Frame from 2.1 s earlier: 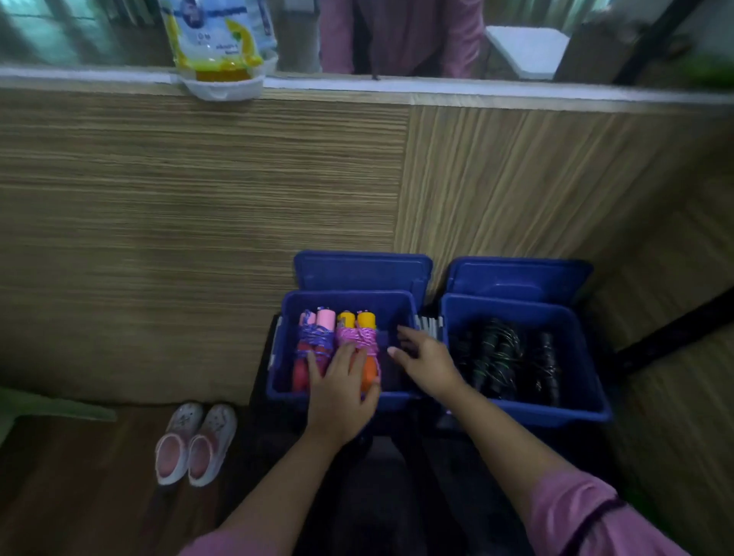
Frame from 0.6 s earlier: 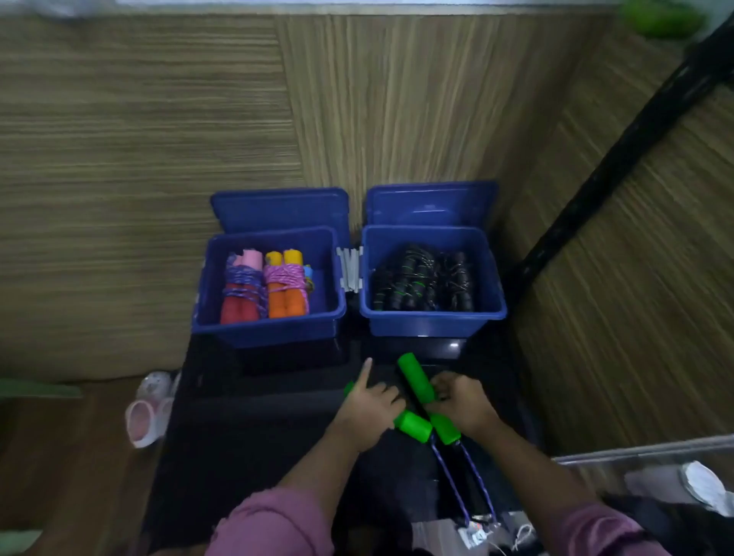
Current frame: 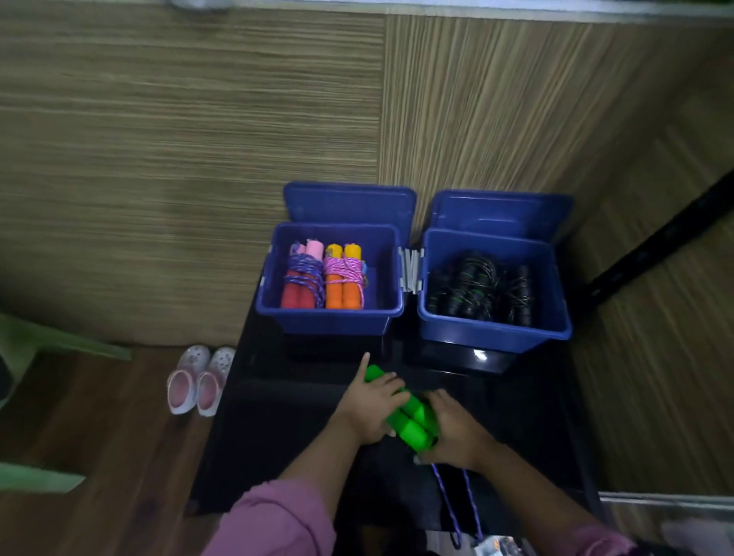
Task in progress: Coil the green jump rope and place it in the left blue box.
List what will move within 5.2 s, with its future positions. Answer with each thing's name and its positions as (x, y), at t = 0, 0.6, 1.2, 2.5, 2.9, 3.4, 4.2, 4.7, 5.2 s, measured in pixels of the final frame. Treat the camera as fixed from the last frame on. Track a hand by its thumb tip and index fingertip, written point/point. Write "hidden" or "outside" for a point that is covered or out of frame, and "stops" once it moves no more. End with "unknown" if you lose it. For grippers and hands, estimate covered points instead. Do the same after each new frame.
green-handled jump rope: (406, 413) (411, 391) (367, 271) (407, 337) (305, 217) (400, 347) (340, 310) (366, 293) (344, 340)
left hand: (381, 440)/(396, 401) (412, 423)/(408, 381) (384, 283)/(392, 265) (399, 369)/(394, 281) (309, 225)/(280, 205) (395, 372)/(385, 303) (341, 326)/(329, 275) (358, 322)/(360, 282) (341, 349)/(339, 298)
right hand: (417, 463)/(419, 404) (447, 390)/(442, 388) (403, 271)/(408, 293) (409, 267)/(417, 280) (359, 321)/(368, 337) (393, 297)/(401, 301) (366, 295)/(378, 310) (393, 308)/(392, 328) (355, 302)/(368, 309)

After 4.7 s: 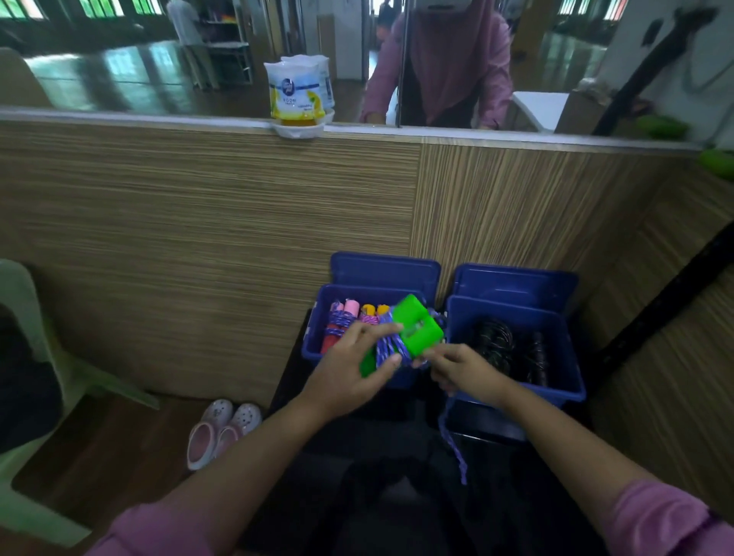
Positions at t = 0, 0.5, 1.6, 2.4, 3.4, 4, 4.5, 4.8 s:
green-handled jump rope: (401, 337) (382, 377) (377, 356) (405, 378) (398, 356) (373, 349) (410, 322) (417, 319)
left hand: (396, 357)/(399, 325) (378, 385)/(376, 344) (388, 364)/(372, 330) (414, 396)/(416, 362) (404, 386)/(391, 336) (379, 358)/(373, 338) (394, 326)/(392, 325) (392, 328)/(388, 325)
right hand: (422, 354)/(421, 371) (393, 343)/(403, 350) (400, 375)/(390, 368) (410, 348)/(422, 360) (413, 341)/(407, 342) (387, 351)/(393, 358) (401, 350)/(407, 331) (407, 346)/(410, 319)

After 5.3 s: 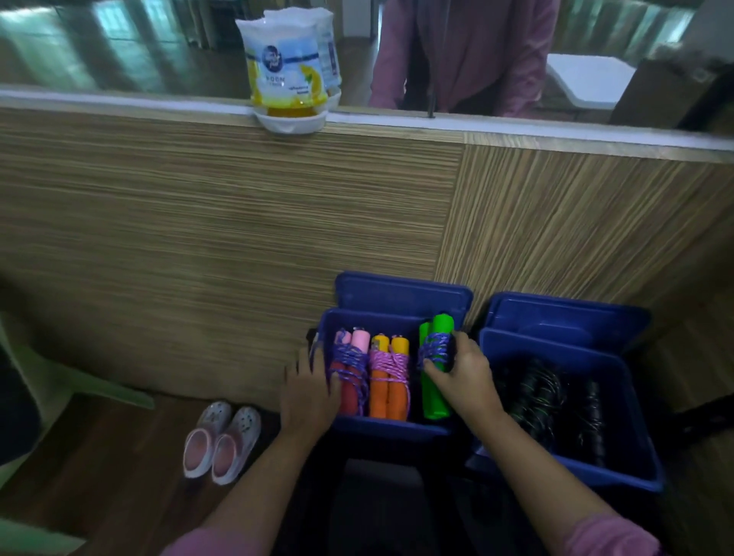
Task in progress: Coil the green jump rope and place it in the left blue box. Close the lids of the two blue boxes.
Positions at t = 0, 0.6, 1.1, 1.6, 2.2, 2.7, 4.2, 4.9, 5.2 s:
green-handled jump rope: (436, 365) (405, 369) (407, 391) (407, 391) (407, 391) hidden hidden hidden hidden
blue plastic box with grey latches: (388, 377) (388, 377) (388, 377) (388, 377) (388, 377) (383, 403) (362, 399) (345, 399) (352, 386)
blue box lid with handle: (404, 296) (404, 296) (401, 296) (415, 302) (384, 323) (385, 376) (363, 373) (346, 376) (346, 377)
left hand: (336, 377)/(320, 359) (335, 371)/(312, 342) (331, 366)/(311, 338) (320, 380)/(318, 345) (314, 373)/(312, 346) (303, 371)/(311, 373) (302, 355)/(302, 358) (368, 394)/(371, 367) (367, 395)/(372, 368)
right hand: (426, 365)/(447, 343) (411, 357)/(432, 356) (429, 301)/(422, 287) (445, 323)/(434, 297) (399, 338)/(389, 322) (393, 448)/(373, 421) (366, 424)/(357, 404) (387, 401)/(411, 389) (389, 396)/(410, 395)

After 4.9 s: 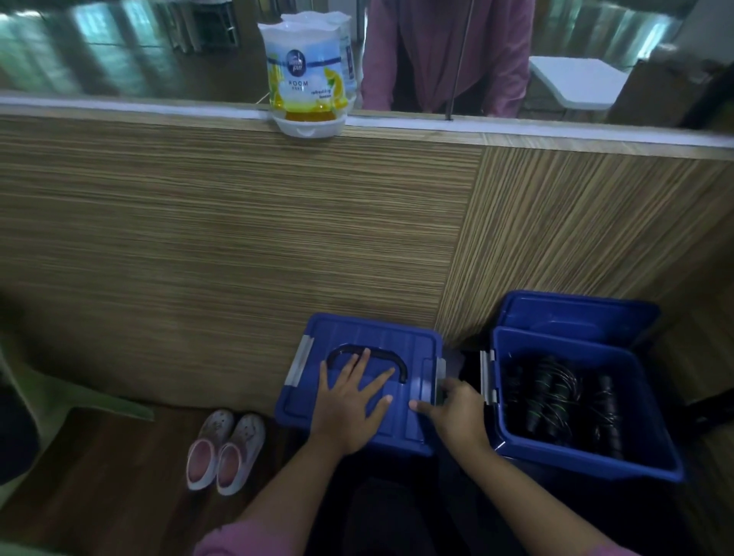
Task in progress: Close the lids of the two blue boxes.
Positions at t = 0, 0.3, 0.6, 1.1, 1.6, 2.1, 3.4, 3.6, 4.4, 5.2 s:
blue plastic box with grey latches: (362, 404) (368, 389) (368, 389) (368, 389) (368, 389) (368, 389) (368, 389) (368, 389) (368, 389) (378, 377)
blue box lid with handle: (362, 379) (362, 380) (371, 362) (371, 362) (371, 362) (371, 362) (371, 362) (371, 362) (371, 362) (380, 354)
blue box lid with handle: (577, 318) (577, 318) (577, 318) (580, 316) (573, 313) (595, 375) (577, 394) (574, 395) (564, 395) (531, 372)
left hand: (387, 397)/(389, 370) (387, 398)/(389, 371) (391, 393)/(392, 367) (463, 371)/(464, 359) (481, 370)/(480, 361) (481, 382)/(485, 372) (507, 379)/(498, 375) (501, 369)/(496, 369) (571, 418)/(558, 380) (445, 368)/(417, 344)
right hand: (407, 404)/(429, 390) (409, 398)/(429, 397) (475, 359)/(478, 360) (563, 312)/(567, 294) (605, 302)/(594, 293) (593, 426)/(575, 399) (551, 447)/(534, 399) (570, 411)/(557, 391) (616, 409)/(633, 415) (549, 385)/(593, 384)

